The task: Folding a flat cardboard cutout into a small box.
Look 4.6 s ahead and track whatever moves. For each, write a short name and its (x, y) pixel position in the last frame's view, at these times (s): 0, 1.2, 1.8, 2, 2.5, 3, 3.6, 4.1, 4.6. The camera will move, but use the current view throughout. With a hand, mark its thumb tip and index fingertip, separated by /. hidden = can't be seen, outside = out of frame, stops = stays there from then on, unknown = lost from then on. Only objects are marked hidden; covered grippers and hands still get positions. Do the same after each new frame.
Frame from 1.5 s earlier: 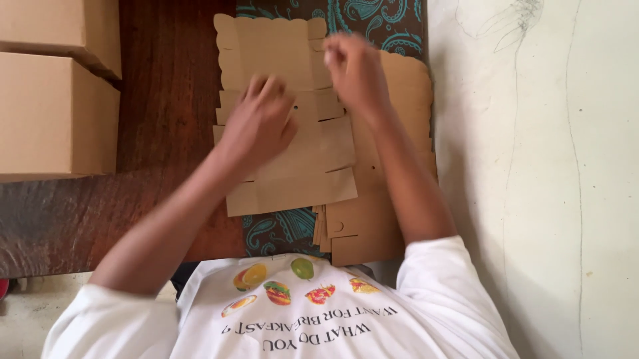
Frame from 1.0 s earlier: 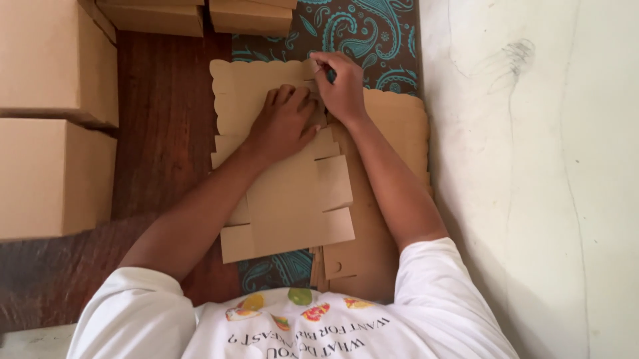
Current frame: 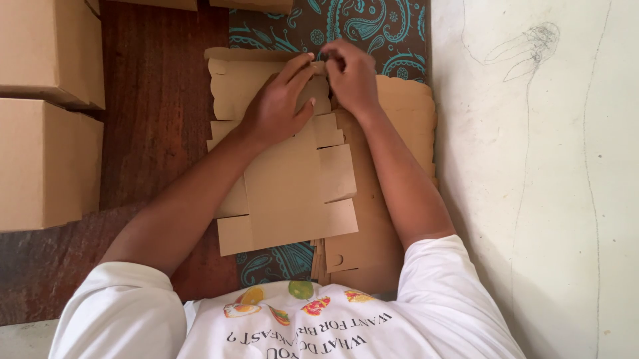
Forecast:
left hand: (311, 98)/(315, 64) (312, 96)/(317, 76) (310, 98)/(313, 88) (314, 101)/(317, 88) (315, 103)/(319, 88) (305, 93)/(311, 83) (308, 95)/(312, 84) (307, 92)/(311, 74) (309, 96)/(311, 74)
right hand: (332, 57)/(321, 52) (330, 72)/(312, 60) (323, 70)/(317, 62) (323, 71)/(316, 64) (325, 72)/(320, 56) (316, 70)/(320, 60) (315, 68)/(322, 60) (320, 63)/(318, 59) (317, 62)/(315, 58)

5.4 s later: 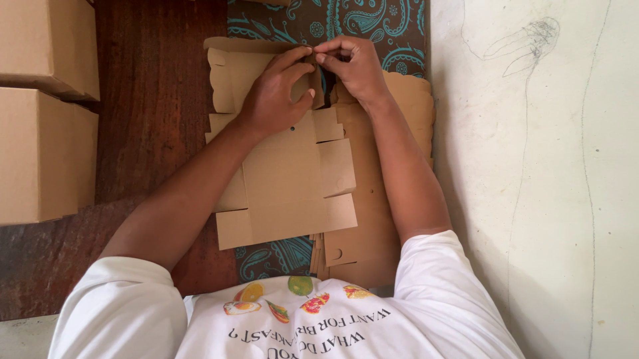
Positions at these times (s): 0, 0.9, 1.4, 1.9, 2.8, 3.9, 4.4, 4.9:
brown cardboard box cutout: (281, 146) (277, 146) (271, 146) (276, 146) (274, 147) (274, 148) (275, 149) (264, 123)
left hand: (310, 90)/(313, 66) (215, 63)/(197, 52) (236, 77)/(228, 66) (212, 57)/(216, 49) (229, 56)/(215, 54) (230, 58)/(228, 59) (235, 61)/(229, 63) unknown
right hand: (316, 56)/(314, 52) (291, 79)/(281, 55) (243, 99)/(232, 55) (251, 86)/(239, 61) (247, 99)/(235, 64) (250, 104)/(237, 68) (245, 103)/(239, 55) (320, 36)/(318, 11)

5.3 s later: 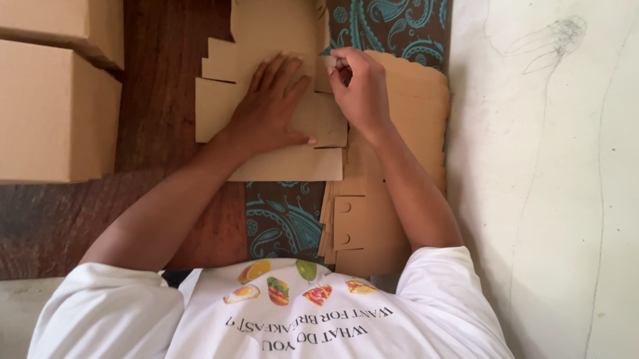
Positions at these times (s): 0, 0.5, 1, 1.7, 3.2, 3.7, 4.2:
left hand: (312, 144)/(309, 81) (316, 139)/(331, 98) (315, 117)/(331, 90) (317, 124)/(332, 97) (311, 130)/(328, 111) (319, 134)/(327, 115) (320, 134)/(329, 112)
right hand: (334, 70)/(331, 61) (330, 114)/(327, 107) (336, 110)/(331, 102) (344, 102)/(345, 86) (340, 101)/(340, 98) stops

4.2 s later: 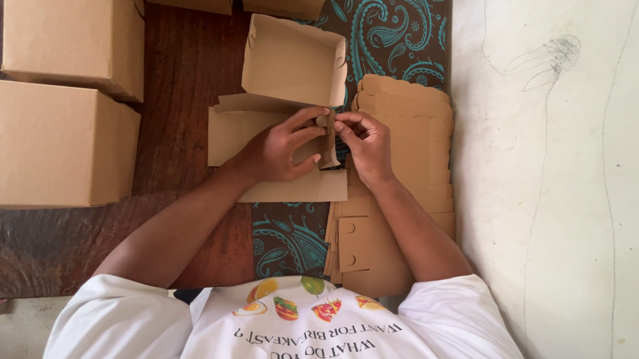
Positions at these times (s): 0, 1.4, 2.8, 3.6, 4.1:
left hand: (318, 155)/(326, 134) (295, 122)/(298, 113) (239, 133)/(237, 122) (234, 119)/(226, 103) (237, 123)/(229, 107)
right hand: (336, 123)/(338, 117) (329, 132)/(330, 115) (255, 156)/(259, 109) (257, 162)/(251, 122) (254, 166)/(249, 118)

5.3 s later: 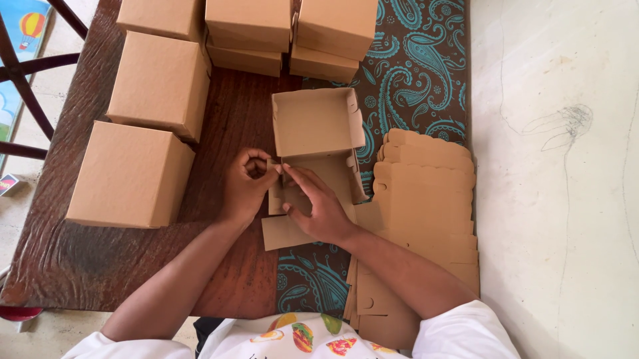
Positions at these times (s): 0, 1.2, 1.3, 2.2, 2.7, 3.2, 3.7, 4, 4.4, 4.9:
brown cardboard box cutout: (318, 163) (319, 164) (321, 162) (330, 157) (332, 155) (336, 154) (341, 145) (341, 142) (339, 138) (339, 137)
left hand: (278, 167)/(269, 156) (289, 169)/(284, 175) (290, 169)/(284, 174) (291, 181)/(297, 157) (364, 227)/(361, 225) (369, 226)/(375, 218) (369, 197)/(366, 193) (380, 209)/(379, 196) (373, 192)/(368, 179) (363, 196)/(373, 183)
right hand: (287, 204)/(285, 163) (287, 204)/(287, 165) (287, 202)/(288, 164) (340, 193)/(335, 174) (365, 187)/(360, 176) (375, 182)/(370, 176) (375, 176)/(371, 171) (376, 190)/(373, 176) (374, 181)/(374, 167) (376, 179)/(369, 164)

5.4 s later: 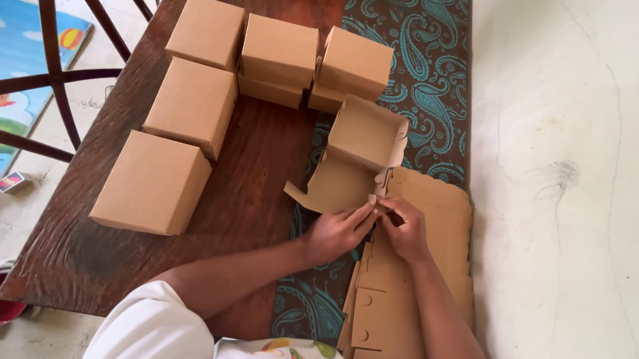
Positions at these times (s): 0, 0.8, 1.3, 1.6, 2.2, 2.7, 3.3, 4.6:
left hand: (367, 216)/(376, 210) (370, 218)/(379, 211) (368, 220)/(381, 211) (370, 220)/(382, 208) (372, 228)/(382, 212) (373, 223)/(383, 209) (376, 228)/(389, 210) (376, 234)/(383, 212)
right hand: (376, 209)/(375, 198) (379, 208)/(378, 200) (381, 210)/(378, 199) (384, 208)/(380, 198) (381, 205)/(379, 197) (383, 209)/(384, 191) (382, 209)/(384, 192) (391, 204)/(394, 185)

